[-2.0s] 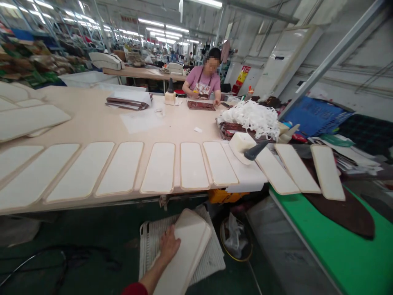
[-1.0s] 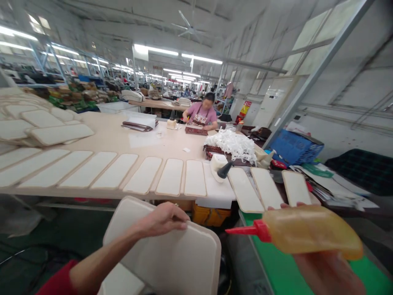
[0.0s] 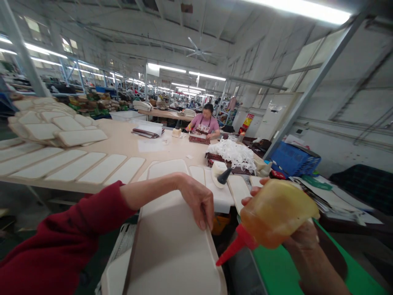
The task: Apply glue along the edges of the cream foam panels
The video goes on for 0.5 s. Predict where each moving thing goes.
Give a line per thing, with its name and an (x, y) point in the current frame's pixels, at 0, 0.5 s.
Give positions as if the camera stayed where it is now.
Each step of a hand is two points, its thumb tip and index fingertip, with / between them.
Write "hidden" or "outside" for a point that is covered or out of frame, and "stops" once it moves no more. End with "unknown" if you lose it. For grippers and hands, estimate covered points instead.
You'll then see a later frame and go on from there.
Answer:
cream foam panel: (172, 250) (167, 264)
yellow glue bottle with red nozzle: (276, 213) (279, 225)
left hand: (202, 242)/(210, 239) (198, 250)/(209, 247)
right hand: (294, 204)/(265, 182) (305, 220)/(267, 188)

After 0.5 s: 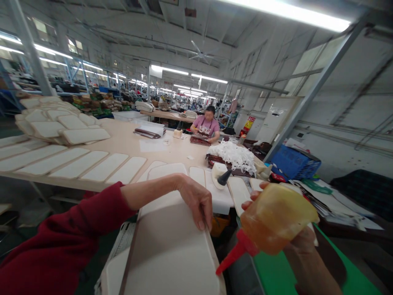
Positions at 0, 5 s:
cream foam panel: (171, 252) (149, 213)
left hand: (199, 241)/(210, 239) (168, 174)/(167, 179)

